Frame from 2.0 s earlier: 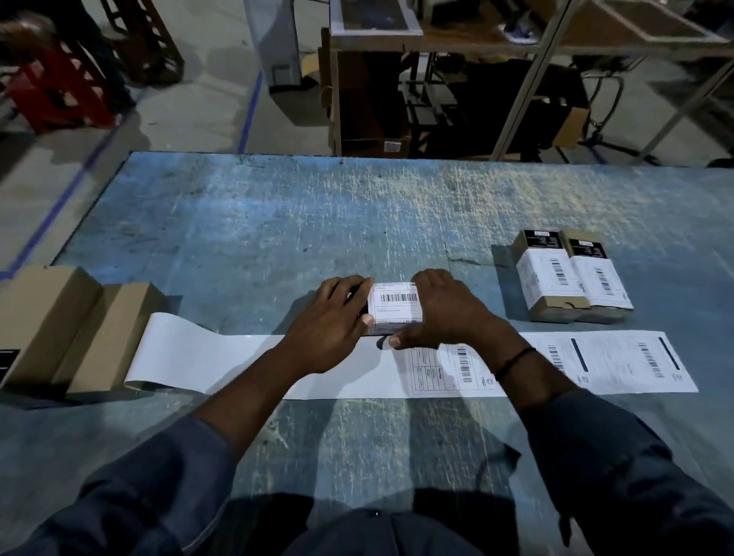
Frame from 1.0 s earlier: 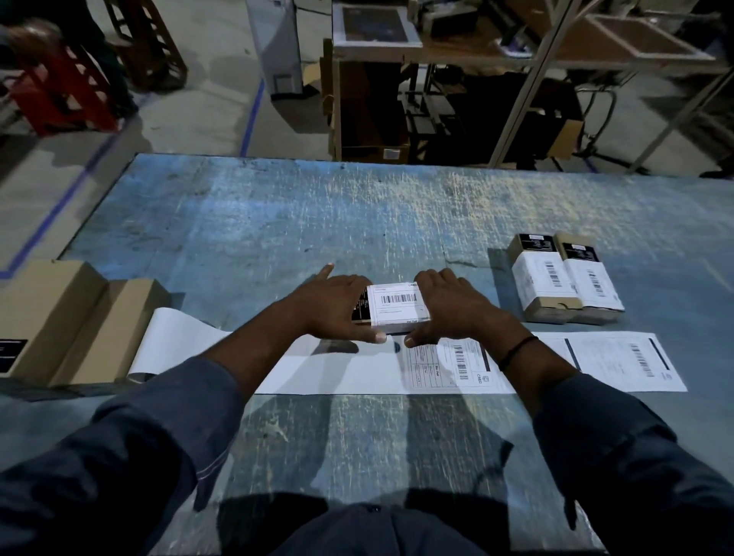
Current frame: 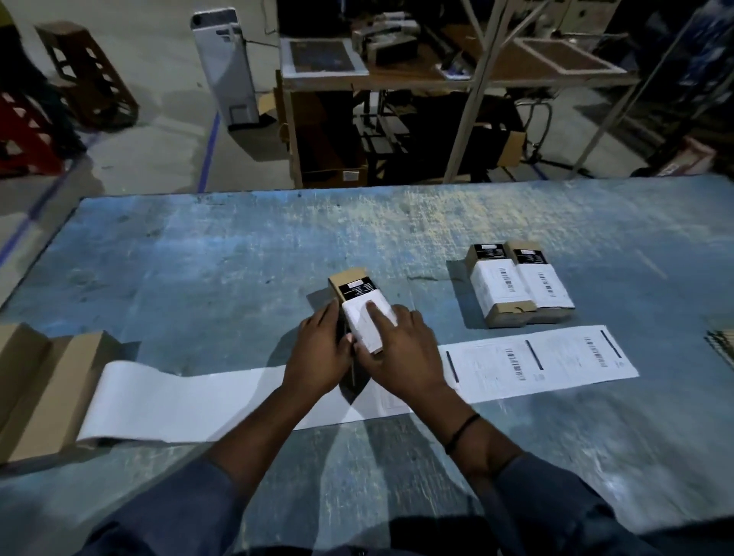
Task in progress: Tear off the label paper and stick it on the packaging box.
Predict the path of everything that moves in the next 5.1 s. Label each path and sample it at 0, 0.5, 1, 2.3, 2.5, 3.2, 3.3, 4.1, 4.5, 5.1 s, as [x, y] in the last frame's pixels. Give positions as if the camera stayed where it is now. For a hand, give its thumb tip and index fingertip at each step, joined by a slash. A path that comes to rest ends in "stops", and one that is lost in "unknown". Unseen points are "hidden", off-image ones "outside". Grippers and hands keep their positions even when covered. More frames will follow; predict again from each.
small cardboard box with black sticker: [366, 312] [543, 266] [567, 259] hidden hidden hidden hidden [555, 269] stops
small cardboard box with black sticker: [16, 367] [16, 367] [16, 367] [16, 367] [16, 367] [19, 367] [59, 349] [359, 291] stops
white barcode shipping label: [424, 373] [424, 373] [424, 373] [424, 373] [424, 373] [424, 373] [424, 373] [424, 373] [424, 373] [385, 395]
left hand: [347, 335]/[345, 304] [497, 297]/[506, 260] [528, 311]/[531, 266] [203, 405]/[180, 372] [43, 445]/[19, 416] outside [25, 415]/outside [334, 325]/[318, 272] [344, 346]/[317, 299] [345, 402]/[334, 366]
right hand: [360, 344]/[374, 308] [532, 294]/[548, 268] [552, 285]/[566, 263] [234, 382]/[232, 355] [120, 411]/[118, 382] [47, 362]/[28, 305] [91, 352]/[77, 296] [377, 311]/[392, 274] [400, 334]/[419, 297] [351, 405]/[368, 375]

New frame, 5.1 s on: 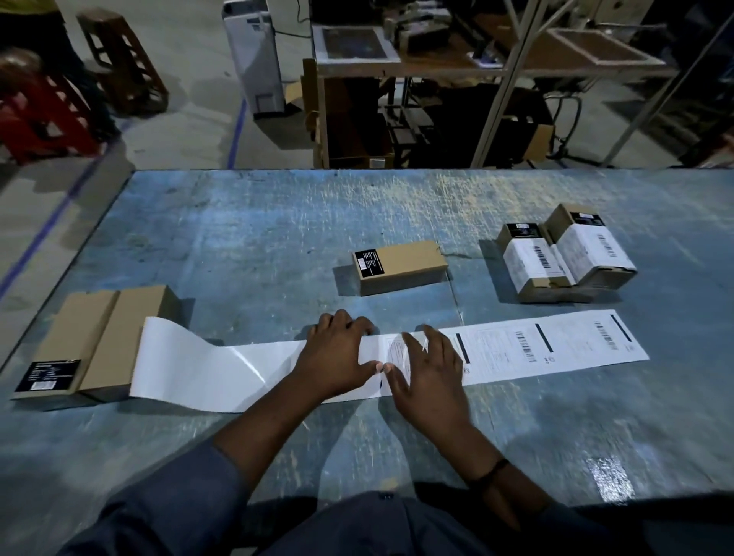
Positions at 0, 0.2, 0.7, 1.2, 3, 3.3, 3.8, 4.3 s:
long white label backing strip: [361, 369] [354, 381] [345, 391] [349, 394] [311, 369] [301, 367] [297, 354] [297, 354]
white barcode shipping label: [419, 361] [409, 364] [410, 378] [413, 380] [456, 359] [486, 355] [469, 334] [412, 337]
left hand: [384, 361]/[373, 329] [367, 353]/[364, 342] [366, 353]/[374, 358] [363, 361]/[377, 360] [379, 342]/[383, 328] [381, 359]/[378, 339] [465, 391]/[427, 339] [410, 349]/[386, 314]
right hand: [390, 364]/[405, 339] [381, 373]/[398, 341] [367, 361]/[387, 365] [377, 363]/[387, 370] [499, 359]/[493, 359] [531, 350]/[543, 338] [483, 321]/[474, 326] [455, 324]/[460, 315]

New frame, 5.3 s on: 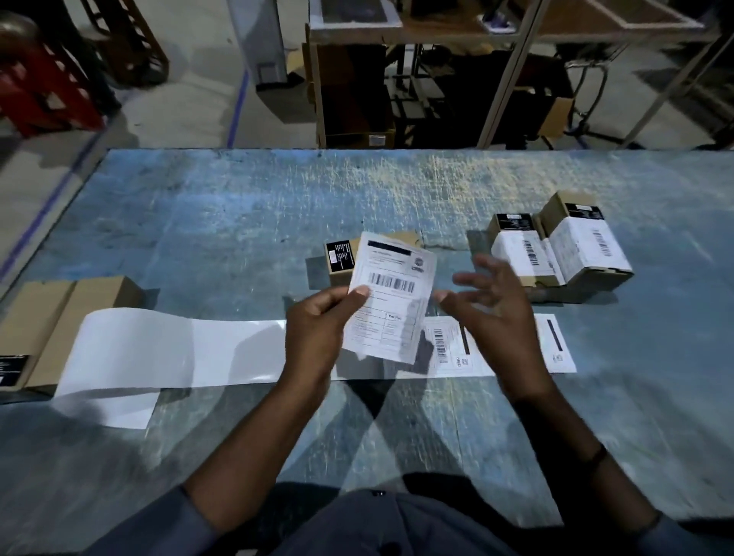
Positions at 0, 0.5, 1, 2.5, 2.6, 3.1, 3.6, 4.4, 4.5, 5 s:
small cardboard box with black sticker: [358, 254] [358, 254] [358, 254] [371, 258] [371, 258] [371, 258] [372, 258] [375, 261] [376, 261] [379, 256]
white barcode shipping label: [389, 298] [406, 297] [398, 291] [387, 256] [386, 257] [386, 257] [383, 256] [388, 263] stops
left hand: [366, 293]/[367, 292] [378, 297]/[378, 299] [375, 292]/[375, 292] [359, 248]/[339, 239] [359, 249]/[338, 239] [358, 249]/[339, 239] [357, 247]/[338, 238] [361, 247]/[365, 231] [360, 248]/[362, 236] [348, 248]/[348, 232]
right hand: [434, 295]/[468, 258] [427, 292]/[433, 302] [420, 283]/[423, 284] [399, 250]/[409, 251] [397, 245]/[404, 249] [405, 238]/[454, 232] [406, 242]/[430, 242] [398, 239]/[381, 228] [398, 239]/[385, 231] [415, 237]/[407, 225]

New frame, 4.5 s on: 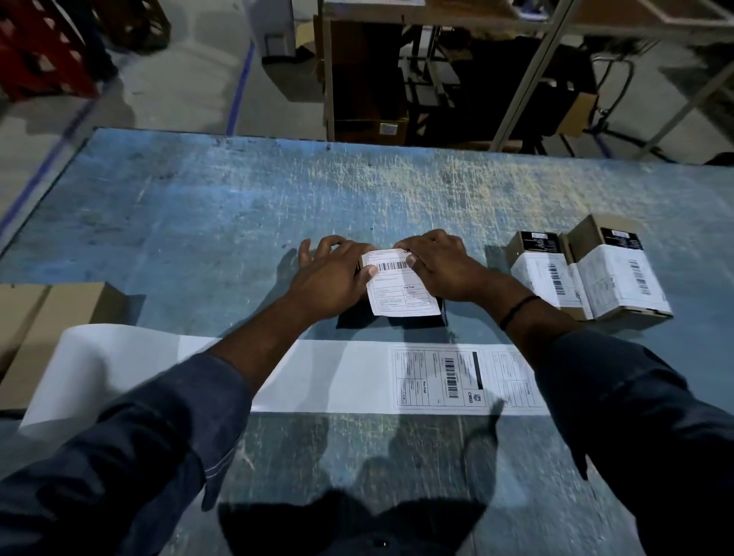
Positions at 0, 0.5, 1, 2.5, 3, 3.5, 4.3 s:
white barcode shipping label: [399, 282] [398, 287] [398, 282] [389, 262] stops
left hand: [370, 264]/[372, 249] [357, 269]/[358, 246] [358, 303]/[373, 260] [393, 258]/[386, 258] [379, 285]/[380, 264] [378, 274]/[377, 266] [401, 281]/[374, 269]
right hand: [412, 256]/[398, 244] [433, 257]/[423, 240] [411, 301]/[402, 262] [393, 255]/[395, 256] [403, 284]/[399, 260] [422, 280]/[410, 267] [418, 271]/[411, 263]

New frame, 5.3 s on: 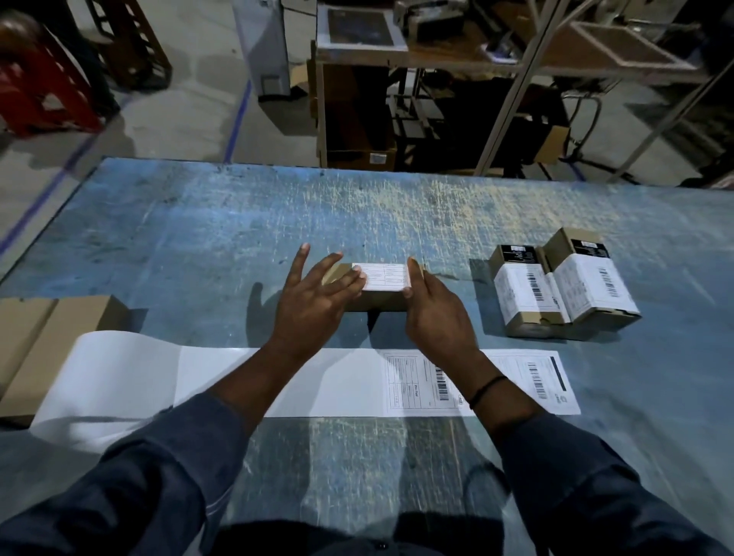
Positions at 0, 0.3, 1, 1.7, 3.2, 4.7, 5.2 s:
small cardboard box with black sticker: [377, 285] [378, 300] [426, 303] [555, 264] [532, 274] stops
small cardboard box with black sticker: [55, 350] [55, 350] [55, 350] [55, 350] [55, 350] [254, 261] [328, 277]
white barcode shipping label: [380, 276] [380, 300] [429, 304] [562, 266] [531, 275] stops
left hand: [342, 284]/[355, 274] [348, 307]/[353, 286] [396, 301]/[398, 283] [550, 271]/[530, 246] [157, 325]/[166, 326] [183, 246]/[209, 256] [263, 252]/[269, 274]
right hand: [411, 292]/[417, 260] [406, 323]/[411, 300] [434, 344]/[451, 302] [542, 305]/[568, 279] [209, 352]/[217, 317] [288, 260]/[304, 245] [367, 266]/[386, 268]

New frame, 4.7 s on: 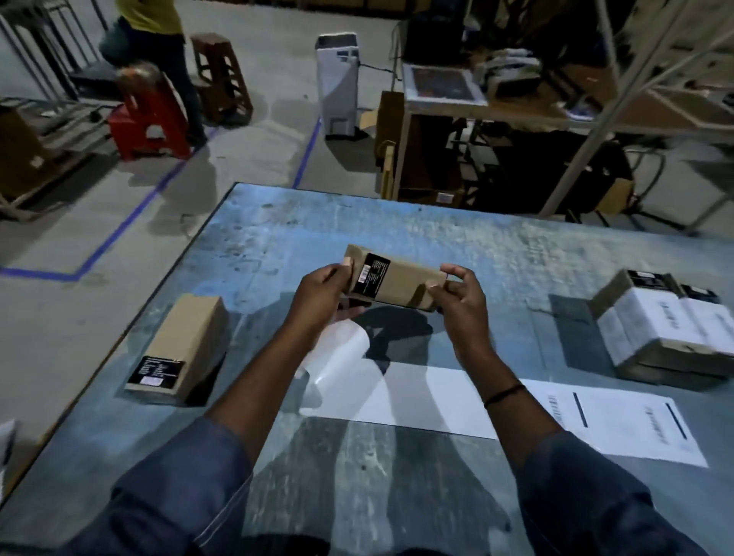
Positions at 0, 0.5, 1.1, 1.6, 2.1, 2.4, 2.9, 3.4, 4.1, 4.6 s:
small cardboard box with black sticker: [396, 281] [453, 302] [461, 315] stops
long white label backing strip: [396, 394] [396, 394] [396, 394] [398, 436] [371, 455] [366, 457] [367, 443] [362, 439] [340, 381] [344, 366]
white barcode shipping label: [545, 409] [545, 409] [545, 409] [495, 438] [473, 440] [481, 433] [479, 430] [458, 430] [518, 438] [614, 431]
left hand: [348, 262]/[360, 273] [404, 274]/[403, 294] [478, 384]/[470, 355] [452, 432]/[439, 388] [437, 421]/[430, 410] [433, 410]/[440, 417] [439, 407]/[446, 413] [420, 393]/[431, 395] [383, 353]/[396, 354] [402, 358]/[409, 332]
right hand: [428, 283]/[438, 271] [495, 295]/[511, 299] [533, 372]/[531, 364] [486, 446]/[485, 421] [470, 441]/[477, 423] [438, 426]/[456, 427] [443, 426]/[458, 438] [461, 422]/[463, 433] [581, 449]/[567, 438] [641, 446]/[664, 461]

